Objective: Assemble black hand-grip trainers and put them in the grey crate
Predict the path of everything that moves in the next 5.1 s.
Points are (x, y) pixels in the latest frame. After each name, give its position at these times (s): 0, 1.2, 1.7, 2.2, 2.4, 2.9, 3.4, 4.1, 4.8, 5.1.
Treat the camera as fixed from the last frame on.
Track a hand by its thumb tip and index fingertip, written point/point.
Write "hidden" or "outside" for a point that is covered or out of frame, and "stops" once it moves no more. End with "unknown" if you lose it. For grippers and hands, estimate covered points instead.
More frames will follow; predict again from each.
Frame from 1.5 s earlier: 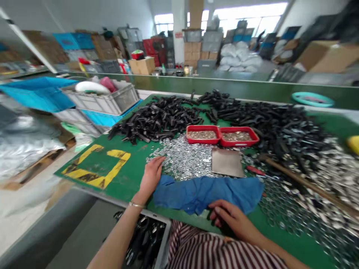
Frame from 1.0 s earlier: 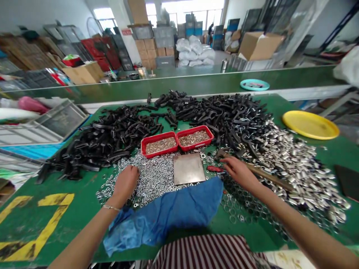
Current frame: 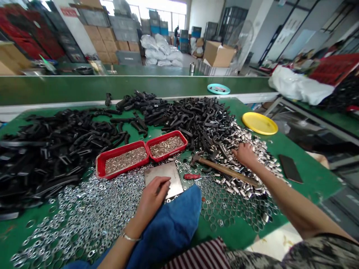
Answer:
short black grip handle: hidden hidden hidden hidden hidden hidden hidden (80, 196) (157, 175) (166, 185)
silver metal spring: (235, 153) (176, 170) (173, 174) (171, 178) (169, 180) (166, 184) (168, 175) (179, 173) (173, 171) (170, 173)
left hand: (168, 184)/(170, 180) (178, 172)/(176, 170) unknown
right hand: (234, 148)/(239, 146) (175, 167)/(174, 167) (186, 154)/(191, 159) (172, 177)/(173, 176) (171, 175)/(173, 177) (171, 181)/(169, 180) (167, 179)/(168, 169) (178, 175)/(180, 170) (172, 172)/(175, 168) (168, 177)/(170, 174)

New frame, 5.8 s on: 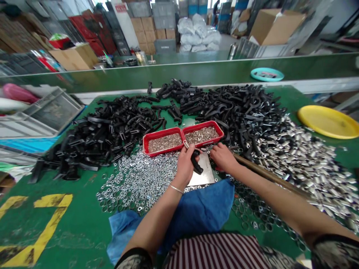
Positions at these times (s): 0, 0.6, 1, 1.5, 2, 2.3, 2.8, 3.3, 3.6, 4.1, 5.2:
red-handled screwdriver: hidden hidden hidden (228, 172) (228, 172) (217, 160) (215, 164) (214, 176) (216, 180) (220, 172) (227, 171)
short black grip handle: (196, 162) (194, 159) (197, 160) (199, 168) (193, 166) (196, 170) (197, 171) (195, 163) (199, 164) (198, 167) (191, 167)
silver metal spring: (186, 145) (192, 153) (199, 157) (190, 152) (183, 149) (188, 152) (195, 153) (192, 153) (195, 158) (196, 158) (201, 161)
left hand: (194, 144)/(194, 148) (198, 153)/(198, 154) (202, 157)/(203, 158) (198, 153)/(200, 156) (191, 149)/(193, 152) (196, 152)/(199, 155) (201, 155)/(203, 156) (199, 155)/(199, 159) (200, 156)/(201, 157) (201, 158)/(201, 159) (193, 135)/(194, 138)
right hand: (211, 156)/(212, 157) (203, 161)/(202, 159) (206, 162)/(203, 169) (268, 152)/(264, 149) (267, 147)/(269, 145) (217, 164)/(216, 159) (207, 168)/(206, 165) (202, 165)/(204, 174) (203, 163)/(203, 175) (204, 169)/(205, 180) (249, 165)/(247, 160)

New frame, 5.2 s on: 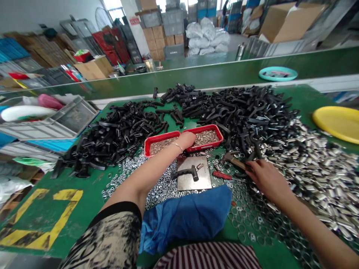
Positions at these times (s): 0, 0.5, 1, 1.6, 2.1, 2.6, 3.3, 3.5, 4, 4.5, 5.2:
wooden-handled hammer: (261, 178) (261, 178) (261, 178) (261, 178) (261, 178) (261, 178) (261, 178) (261, 178) (261, 178) (252, 178) (232, 184)
blue cloth: (182, 215) (182, 215) (182, 215) (182, 215) (182, 215) (182, 226) (178, 219) stops
left hand: (192, 138)/(192, 141) (193, 137)/(196, 135) (183, 194)/(184, 193) (176, 183)/(179, 183) (181, 180)/(181, 181) (180, 214)/(184, 211) (184, 151)/(185, 152) (183, 156)/(184, 157) (177, 159)/(180, 156) (193, 162)/(190, 166) (197, 181)/(189, 158)
right hand: (247, 170)/(247, 165) (230, 171)/(228, 162) (198, 189)/(196, 174) (212, 183)/(209, 172) (199, 179)/(198, 171) (198, 215)/(190, 205) (191, 153)/(190, 150) (193, 157)/(191, 154) (225, 159)/(224, 153) (235, 164)/(239, 163) (208, 174)/(210, 174)

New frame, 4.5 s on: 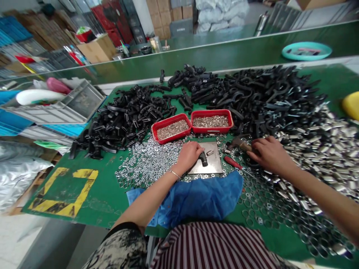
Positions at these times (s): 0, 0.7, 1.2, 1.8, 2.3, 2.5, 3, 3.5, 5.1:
wooden-handled hammer: (266, 166) (244, 170) (251, 159) stops
short black grip handle: (201, 157) (200, 159) (200, 156) (199, 160) (211, 156) (217, 160) (220, 177) (219, 178) (200, 171)
hooked black grip handle: hidden hidden hidden hidden (187, 98) (186, 105) (202, 174) (205, 174) (198, 162)
silver metal spring: (210, 153) (209, 152) (209, 152) (214, 160) (219, 152) (223, 146) (219, 151) (217, 154) (211, 156)
left hand: (204, 149)/(200, 152) (208, 167)/(200, 144) (208, 166)/(201, 146) (180, 109)/(185, 110) (186, 98)/(188, 98) (192, 93)/(188, 92) (210, 148)/(211, 155) (211, 151)/(211, 155) (204, 121)/(204, 123)
right hand: (249, 152)/(253, 151) (221, 160)/(222, 161) (218, 157)/(211, 152) (216, 162)/(213, 155) (225, 145)/(219, 149) (221, 142)/(218, 150) (219, 151)/(222, 155) (219, 153)/(223, 160) (207, 121)/(208, 122)

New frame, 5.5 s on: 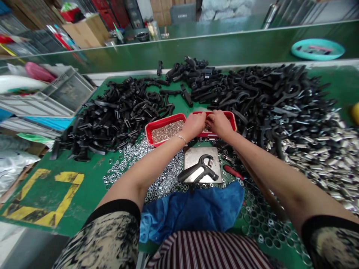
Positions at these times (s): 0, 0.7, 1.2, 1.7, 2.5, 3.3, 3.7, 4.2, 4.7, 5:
wooden-handled hammer: (259, 182) (259, 182) (259, 182) (262, 179) (288, 176) (273, 175) stops
red-handled screwdriver: (237, 175) (237, 175) (237, 175) (237, 175) (237, 175) (213, 151) (212, 150) (201, 146) (215, 149) (213, 151)
hooked black grip handle: (195, 168) (206, 165) (206, 166) (207, 169) (209, 170) (209, 173) stops
silver metal spring: (210, 162) hidden hidden hidden (203, 155) stops
left hand: (205, 120)/(204, 119) (206, 161)/(203, 164) (206, 163)/(203, 165) (210, 178)/(208, 166) (198, 168)/(197, 154) (203, 175)/(198, 159) stops
right hand: (207, 120)/(206, 122) (212, 156)/(216, 157) (213, 159)/(213, 160) (241, 159)/(245, 159) (244, 159)/(247, 156) (208, 150)/(213, 148) (207, 150)/(212, 149) (197, 150)/(202, 148) (210, 150)/(213, 148) (208, 151)/(211, 150)

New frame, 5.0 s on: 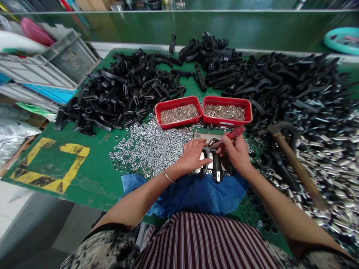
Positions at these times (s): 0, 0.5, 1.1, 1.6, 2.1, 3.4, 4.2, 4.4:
red-handled screwdriver: (231, 135) (215, 137) (246, 149) hidden hidden (249, 154) stops
left hand: (211, 160)/(209, 147) (211, 159)/(209, 145) (209, 142)/(206, 144) (170, 114)/(171, 114) (172, 113)/(174, 113) (207, 149)/(210, 147) (184, 125)/(188, 124) (176, 115)/(178, 116)
right hand: (223, 137)/(225, 136) (209, 140)/(212, 139) (245, 145)/(252, 151) (186, 113)/(187, 115) (184, 110)/(184, 108) (214, 151)/(213, 151) (214, 152)/(212, 151) (256, 147)/(257, 142)

